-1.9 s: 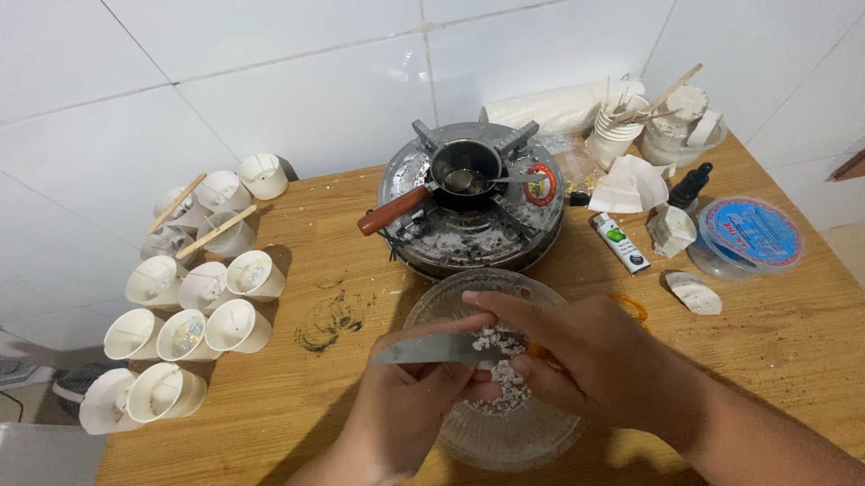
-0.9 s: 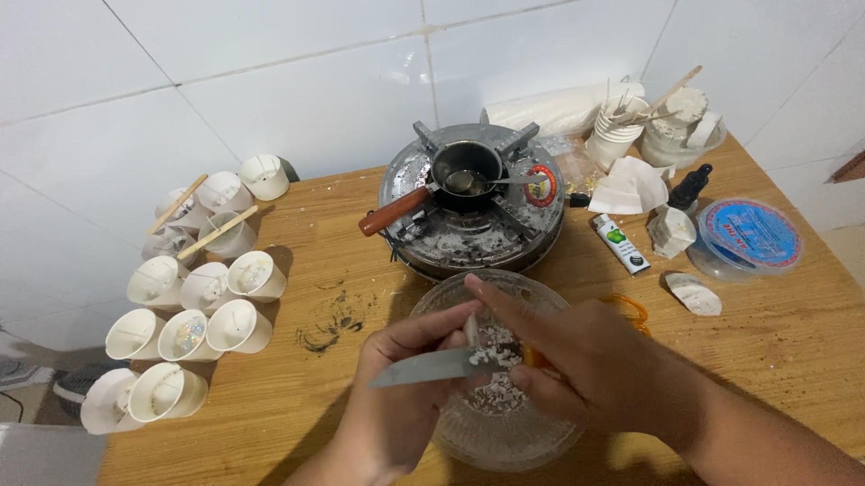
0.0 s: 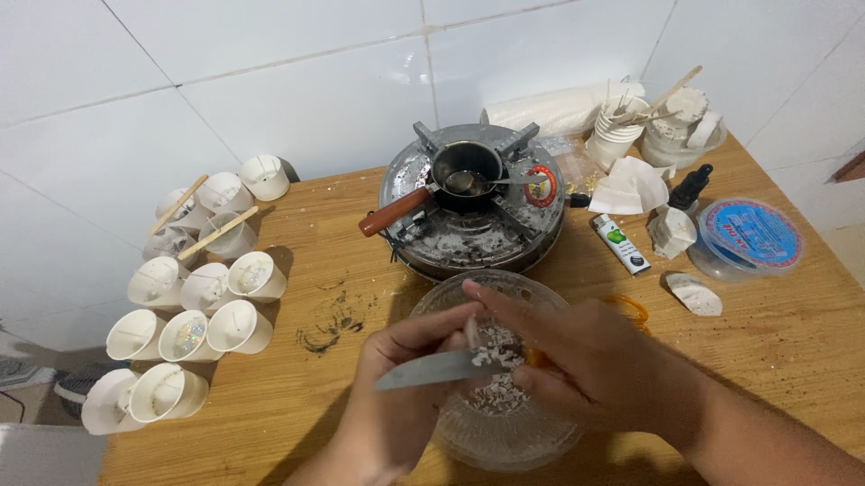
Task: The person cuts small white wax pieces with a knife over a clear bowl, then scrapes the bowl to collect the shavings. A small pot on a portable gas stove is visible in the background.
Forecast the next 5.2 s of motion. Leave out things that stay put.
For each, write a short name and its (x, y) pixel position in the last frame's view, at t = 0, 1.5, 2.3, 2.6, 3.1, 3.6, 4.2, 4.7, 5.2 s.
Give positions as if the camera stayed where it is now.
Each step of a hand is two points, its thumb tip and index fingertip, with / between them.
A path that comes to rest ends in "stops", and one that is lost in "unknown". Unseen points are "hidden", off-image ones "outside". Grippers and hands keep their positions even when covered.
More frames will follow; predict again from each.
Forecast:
yellow-handled knife: (501, 360) (499, 360) (510, 346) (509, 348) (502, 359) (507, 351) (504, 357) (504, 358) (512, 344)
small white wax piece: (472, 333) (472, 336) (491, 365) (485, 341) (472, 334) (485, 338) (470, 333) (471, 333) (491, 366)
left hand: (467, 338)/(480, 310) (481, 362)/(483, 313) (477, 348)/(495, 322) (477, 345)/(493, 320) (482, 364)/(481, 312) (475, 347)/(491, 320) (493, 377)/(482, 307) (486, 362)/(484, 309) (479, 348)/(497, 322)
right hand: (513, 373)/(476, 288) (513, 376)/(477, 292) (519, 358)/(483, 279) (519, 364)/(481, 282) (513, 375)/(476, 290) (516, 367)/(482, 283) (515, 371)/(478, 286) (513, 371)/(480, 288) (521, 356)/(484, 278)

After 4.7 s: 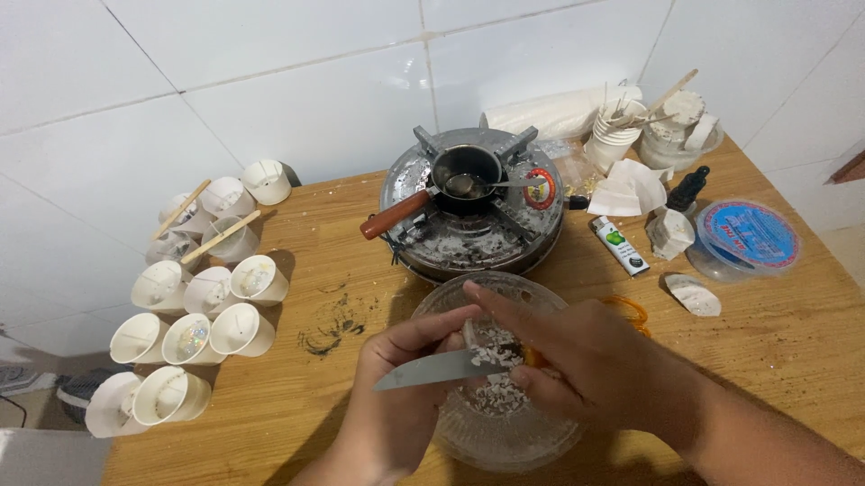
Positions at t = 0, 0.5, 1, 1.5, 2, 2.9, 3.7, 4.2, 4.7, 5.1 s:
small white wax piece: (469, 335) (489, 367) (466, 337) (468, 337) (474, 338) (490, 367) (472, 337) (484, 345) (462, 336) (464, 336)
left hand: (484, 364)/(482, 311) (477, 350)/(495, 324) (456, 333)/(471, 309) (475, 351)/(476, 313) (483, 363)/(485, 319) (478, 349)/(493, 323) (484, 365)/(486, 319) (477, 350)/(493, 324) (466, 342)/(468, 309) (481, 360)/(476, 313)

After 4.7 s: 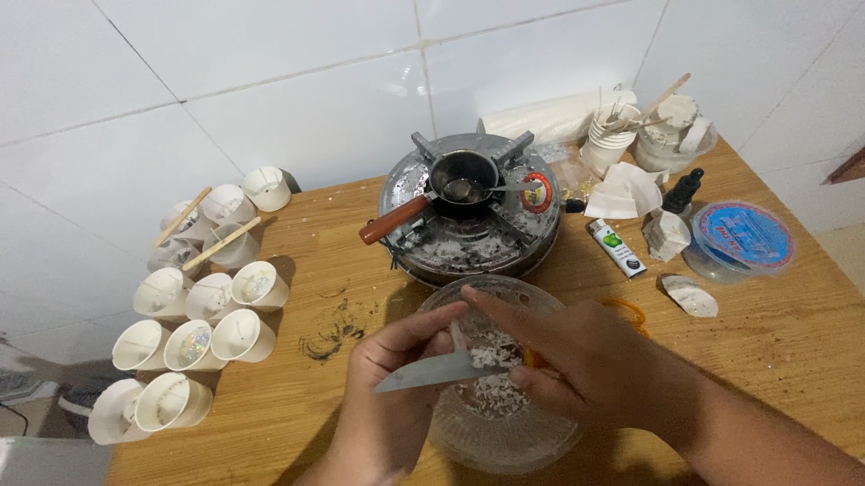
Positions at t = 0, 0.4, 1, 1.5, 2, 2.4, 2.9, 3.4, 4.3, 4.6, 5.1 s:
yellow-handled knife: (500, 362) (501, 360) (505, 355) (507, 350) (556, 318) (533, 334) (534, 339) (533, 343) (554, 351) (581, 353) (635, 355)
small white wax piece: (458, 337) (460, 338) (475, 343) (485, 370) (356, 283) hidden hidden hidden hidden hidden hidden
left hand: (462, 344)/(464, 311) (477, 361)/(472, 315) (469, 354)/(486, 326) (475, 352)/(491, 328) (364, 301)/(355, 250) (499, 416)/(523, 330) (506, 421)/(549, 337) (509, 431)/(550, 337) (487, 398)/(529, 331) (481, 391)/(520, 329) (468, 384)/(504, 328)
right hand: (509, 376)/(472, 295) (511, 376)/(475, 296) (513, 369)/(478, 291) (518, 362)/(479, 286) (586, 341)/(533, 239) (574, 359)/(521, 238) (572, 368)/(531, 231) (580, 370)/(536, 214) (590, 380)/(563, 216) (628, 382)/(608, 214) (683, 382)/(632, 270)

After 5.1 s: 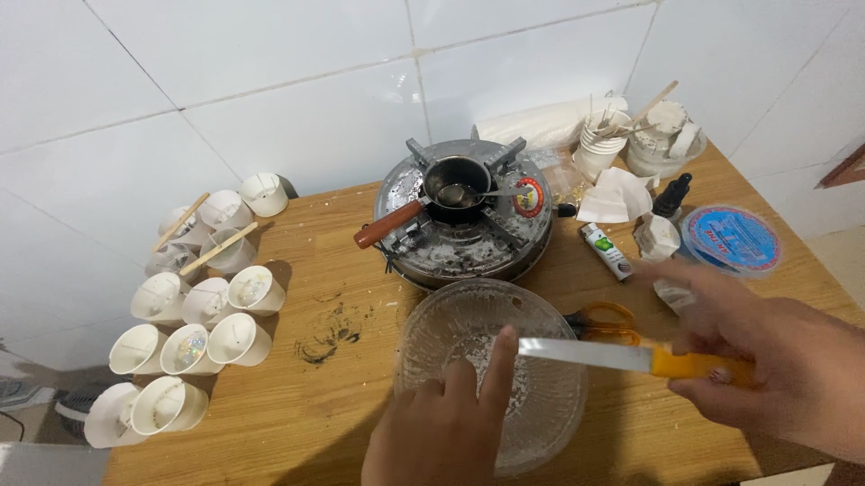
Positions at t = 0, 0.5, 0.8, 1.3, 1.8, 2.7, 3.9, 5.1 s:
yellow-handled knife: (635, 358) (595, 378) (591, 362) (572, 351) (602, 353) (583, 355) (623, 300) (613, 283)
small black pot with wooden handle: (457, 189) (457, 189) (457, 189) (457, 189) (457, 189) (457, 189) (457, 189) (441, 164)
metal spoon: (491, 193) (491, 193) (491, 193) (491, 193) (491, 193) (491, 193) (491, 193) (468, 151)
left hand: (470, 386)/(505, 331) (466, 423)/(490, 321) (470, 436)/(496, 334) (480, 441)/(519, 339) (454, 406)/(494, 333) (468, 408)/(489, 303) (361, 341)/(362, 300) (368, 216)/(349, 183)
right hand: (684, 385)/(632, 273) (638, 401)/(609, 380) (635, 380)/(601, 367) (613, 380)/(596, 365) (645, 377)/(623, 355) (636, 390)/(604, 361) (629, 326)/(645, 309) (484, 156)/(486, 149)

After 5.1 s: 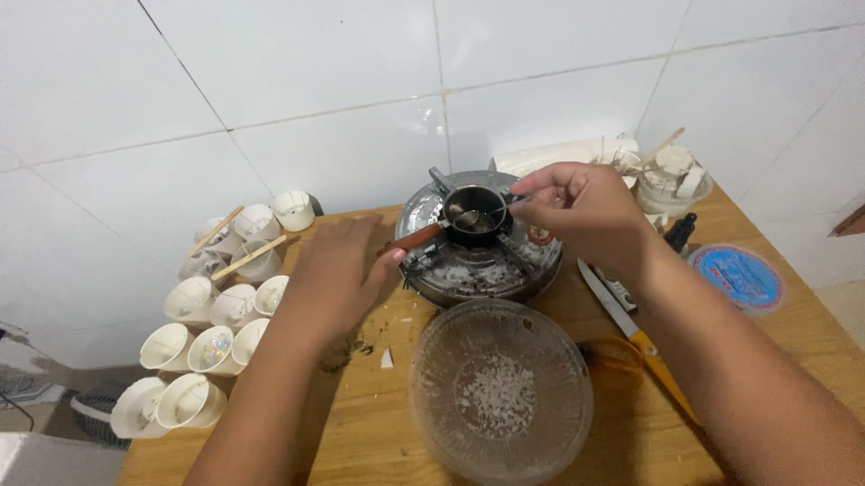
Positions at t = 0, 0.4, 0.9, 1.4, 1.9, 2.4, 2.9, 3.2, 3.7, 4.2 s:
small black pot with wooden handle: (474, 215) (472, 220) (468, 207) (465, 205) (465, 197) (465, 195) (464, 194) (464, 193) (463, 196) (473, 210)
metal spoon: (503, 208) (495, 208) (501, 192) (506, 209) (505, 185) (511, 180) (511, 178) (510, 170) (511, 174) (513, 201)
left hand: (398, 253)/(380, 219) (404, 256)/(389, 261) (398, 258)/(386, 241) stops
right hand: (511, 205)/(512, 197) (504, 213)/(493, 200) (533, 198)/(512, 189) (529, 210)/(550, 225) (526, 189)/(524, 188) (537, 187)/(528, 175) (538, 184)/(532, 177) (544, 177)/(541, 167) (551, 179)/(545, 173) (542, 191)/(563, 214)

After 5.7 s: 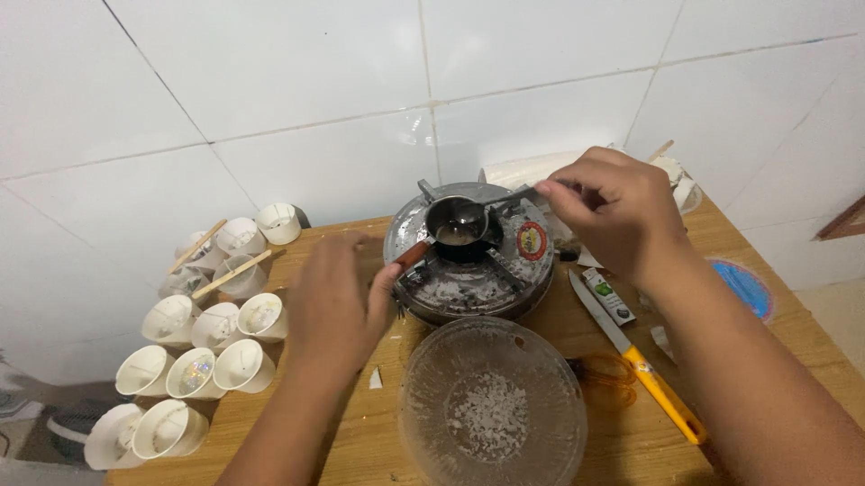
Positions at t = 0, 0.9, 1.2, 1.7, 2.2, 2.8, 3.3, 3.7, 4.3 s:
metal spoon: (506, 200) (519, 193) (509, 202) (502, 221) stops
clear plastic bowl: (492, 408) (492, 408) (492, 408) (492, 408) (495, 412) (394, 295) (415, 319) stops
orange-handled scissors: (585, 371) (585, 371) (585, 371) (585, 371) (591, 371) (686, 325) (496, 298) (491, 304) (483, 332)
left hand: (394, 264)/(365, 243) (396, 276)/(389, 241) (387, 282)/(365, 233) (409, 337)/(406, 325) (418, 393)/(455, 356) (342, 320)/(344, 264) (352, 356)/(354, 275) (344, 359)/(337, 275) (349, 360)/(341, 277)
right hand: (544, 187)/(549, 202) (567, 168)/(568, 180) (550, 181)/(565, 222) (540, 195)/(583, 237) (610, 391)/(601, 378) (734, 341)/(705, 316) (535, 313)/(522, 282) (537, 321)/(514, 287) (533, 346)/(508, 336)

